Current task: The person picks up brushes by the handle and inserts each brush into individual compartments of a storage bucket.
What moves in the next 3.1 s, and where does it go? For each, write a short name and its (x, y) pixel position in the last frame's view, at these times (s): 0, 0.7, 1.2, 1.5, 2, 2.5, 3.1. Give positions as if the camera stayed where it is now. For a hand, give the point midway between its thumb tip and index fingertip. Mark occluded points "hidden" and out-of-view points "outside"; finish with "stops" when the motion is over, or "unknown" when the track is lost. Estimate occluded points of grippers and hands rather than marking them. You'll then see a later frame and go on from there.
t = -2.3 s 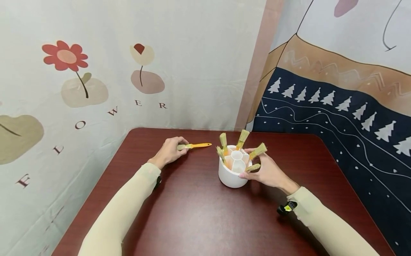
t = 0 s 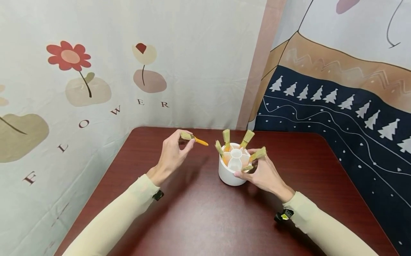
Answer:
yellow-handled paintbrush: (195, 139) (194, 146) (200, 151) (206, 155) (222, 162) (226, 164) (226, 165)
left hand: (187, 139) (185, 143) (191, 149) (197, 154) (215, 163) (220, 166) (216, 165)

